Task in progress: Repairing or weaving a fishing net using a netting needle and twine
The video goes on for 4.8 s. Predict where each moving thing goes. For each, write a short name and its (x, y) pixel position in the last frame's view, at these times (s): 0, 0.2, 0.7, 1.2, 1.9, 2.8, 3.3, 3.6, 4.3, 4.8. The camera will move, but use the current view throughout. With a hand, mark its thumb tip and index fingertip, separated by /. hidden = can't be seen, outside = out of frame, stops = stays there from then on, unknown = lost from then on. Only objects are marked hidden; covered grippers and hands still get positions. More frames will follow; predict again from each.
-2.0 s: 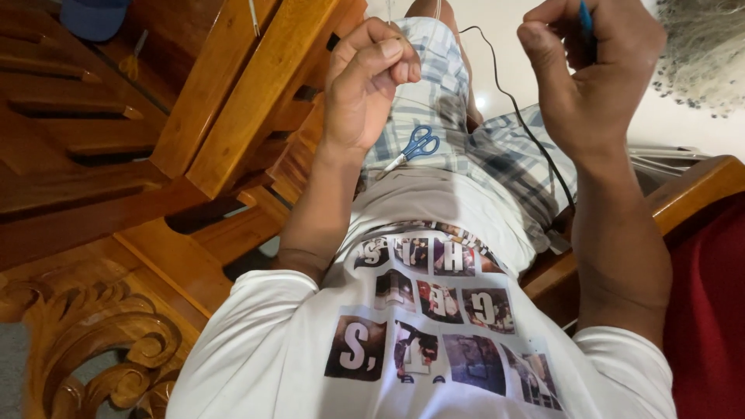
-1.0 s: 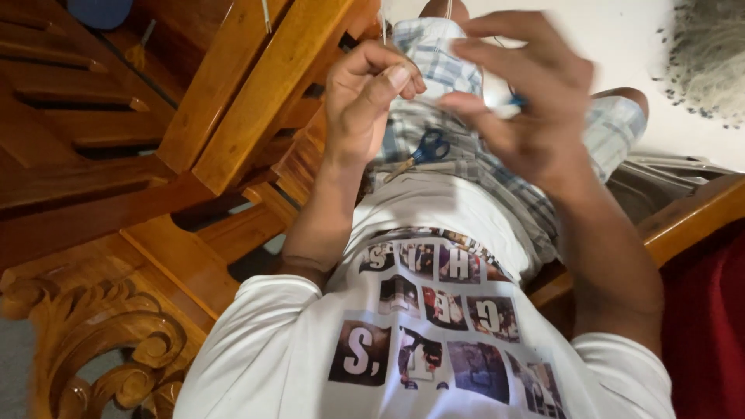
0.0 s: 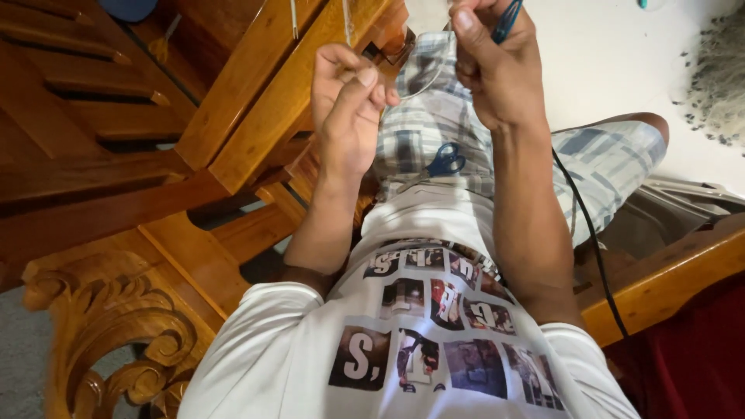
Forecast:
blue netting needle: (503, 28) (501, 30) (528, 49) (545, 60) (545, 89) (532, 106) (535, 110) (567, 122) (529, 141) (519, 114)
clear fishing net with white edge cord: (355, 52) (349, 45) (379, 23) (397, 23) (421, 57) (399, 64) (396, 64) (424, 70) (422, 85) (416, 85)
left hand: (372, 77)/(355, 65) (374, 65)/(362, 37) (412, 46)/(418, 30) (420, 45)/(423, 24) (438, 84)/(441, 82) (431, 102)/(435, 85) (417, 114)/(419, 104) (450, 131)/(453, 129) (455, 142)/(456, 114) (441, 126)/(448, 119)
right hand: (458, 15)/(466, 19) (458, 20)/(460, 24) (487, 35)/(485, 40) (496, 44)/(495, 43) (502, 78)/(502, 73) (487, 102)/(489, 99) (484, 102)/(486, 99) (527, 95)/(526, 94) (469, 118)/(470, 113) (527, 151)/(493, 74)

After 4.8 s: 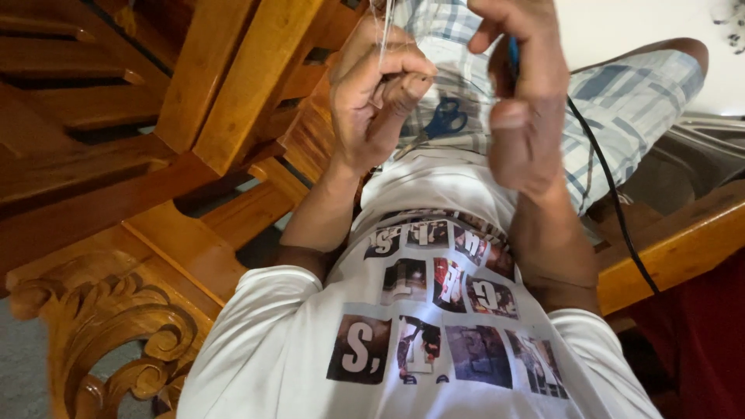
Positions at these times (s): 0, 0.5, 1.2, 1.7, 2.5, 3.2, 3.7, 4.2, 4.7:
blue netting needle: (513, 58) (466, 55) (368, 189) (434, 96) (448, 80) (667, 141) (508, 175) (405, 224) (476, 118)
clear fishing net with white edge cord: (385, 33) (382, 28) (377, 19) (364, 20) (369, 27) (369, 40) (369, 46) (368, 55) (369, 39)
left hand: (419, 83)/(430, 73) (417, 90)/(425, 83) (409, 88)/(412, 81) (393, 87)/(398, 81) (402, 84)/(414, 74) (396, 85)/(408, 72) (396, 86)/(406, 85) (393, 118)/(394, 118) (380, 89)/(389, 110)
right hand: (522, 107)/(480, 8) (459, 40)/(454, 36) (349, 221)/(330, 239) (426, 88)/(456, 45) (424, 85)/(432, 68) (685, 106)/(680, 150) (479, 153)/(456, 166) (394, 191)/(384, 196) (435, 92)/(431, 65)

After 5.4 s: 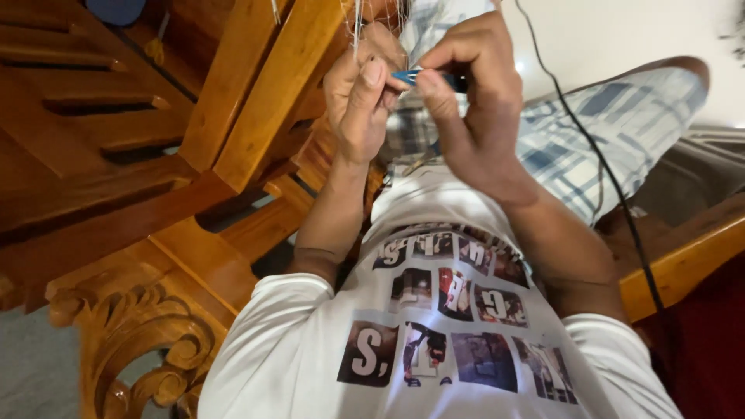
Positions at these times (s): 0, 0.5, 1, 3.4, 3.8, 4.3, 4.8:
blue netting needle: (433, 80) (386, 41) hidden hidden (429, 63) (406, 87) (426, 90)
clear fishing net with white edge cord: (370, 29) outside (342, 37) (354, 45) (360, 53) (349, 53) (320, 44)
left hand: (377, 69)/(399, 89) (349, 21)/(347, 36) (358, 78)/(380, 93) (384, 77)/(366, 62) (387, 92)/(369, 78) (380, 91)/(358, 78) (348, 65)/(323, 72)
right hand: (422, 70)/(426, 63) (480, 161)/(436, 102) (409, 127)/(413, 110) (429, 39)/(432, 43) (425, 55)/(427, 58) (385, 105)/(379, 103) (425, 112)/(445, 75)

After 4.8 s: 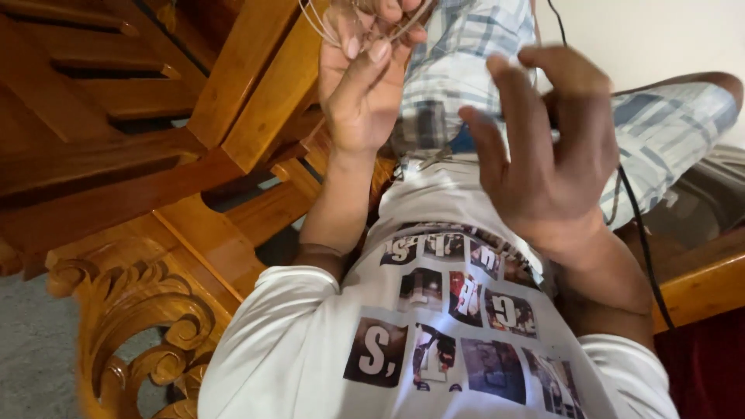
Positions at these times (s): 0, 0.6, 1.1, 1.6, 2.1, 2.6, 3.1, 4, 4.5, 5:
blue netting needle: (471, 84) (513, 94) (445, 62) (481, 186) (514, 78) (541, 80) (567, 91) (583, 97) (486, 203) (471, 79)
clear fishing net with white edge cord: (361, 23) (368, 26) (373, 34) (359, 40) (366, 37) (375, 44) (384, 50) (379, 52) (389, 65) (401, 68)
left hand: (389, 49)/(361, 53) (399, 41)/(375, 54) (396, 61)/(380, 73) (391, 85)/(375, 72) (404, 56)/(381, 49) (393, 54)/(365, 51) (392, 67)/(369, 63) (394, 73)/(373, 68) (436, 111)/(397, 83) (416, 87)/(401, 79)
right hand: (468, 108)/(496, 70) (502, 56)/(493, 19) (449, 57)/(453, 55) (430, 227)/(432, 223) (475, 44)/(479, 53) (486, 53)/(496, 59) (499, 69)/(503, 71) (509, 88)/(514, 90) (451, 236)/(425, 166) (471, 68)/(481, 72)

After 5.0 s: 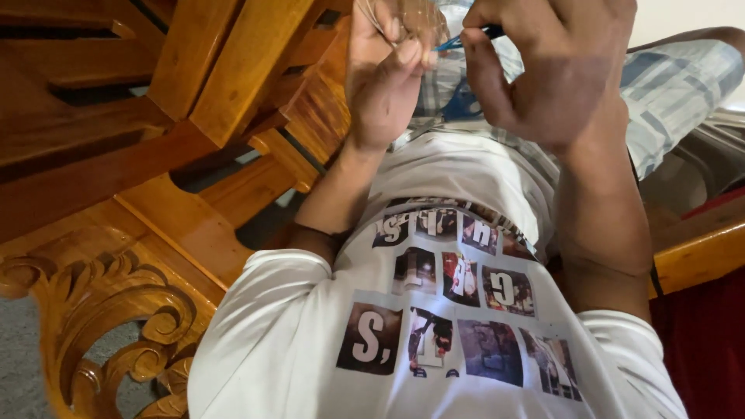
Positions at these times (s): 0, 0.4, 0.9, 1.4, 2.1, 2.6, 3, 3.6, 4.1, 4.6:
blue netting needle: (475, 37) (439, 50) (487, 12) (478, 42) (505, 211) (429, 152) (516, 37) (535, 39) (500, 43) outside
clear fishing net with white edge cord: (393, 23) (395, 18) outside outside outside outside (353, 7) (376, 7) outside outside
left hand: (412, 47)/(393, 38) (418, 62)/(397, 31) (418, 38)/(393, 26) (426, 68)/(406, 34) (371, 76)/(350, 54) (379, 44)/(329, 37) (363, 35)/(349, 22) (407, 18)/(372, 9) (405, 6)/outside (439, 14)/(393, 5)
right hand: (476, 23)/(486, 28) (443, 55)/(452, 30) outside (408, 105)/(412, 34) (442, 256)/(433, 264) (405, 116)/(392, 106) (453, 18)/(458, 5) (485, 19)/outside (500, 31)/(502, 1) outside

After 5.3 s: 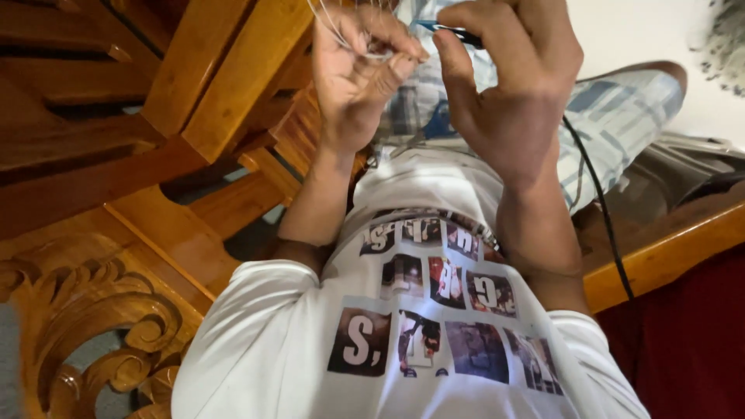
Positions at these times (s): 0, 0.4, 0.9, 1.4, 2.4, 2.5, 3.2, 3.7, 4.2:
blue netting needle: (459, 34) (435, 44) (404, 209) (549, 220) (502, 73) (463, 65) (623, 178) (500, 58) (515, 38)
clear fishing net with white edge cord: (363, 33) (365, 37) (351, 36) (353, 32) (353, 33) (355, 35) (342, 32) (364, 33) (382, 36)
left hand: (408, 61)/(367, 52) (409, 68)/(370, 53) (399, 62)/(359, 49) (396, 81)/(355, 57) (396, 89)/(366, 63) (396, 89)/(365, 63) (399, 68)/(361, 49) (401, 63)/(377, 43) (410, 57)/(377, 39)
right hand: (444, 23)/(453, 27) (436, 43)/(439, 30) (403, 190)/(400, 226) (576, 160)/(618, 200) (470, 61)/(479, 64) (441, 55)/(452, 58) (593, 45)/(621, 117) (419, 47)/(428, 37) (451, 33)/(452, 46)

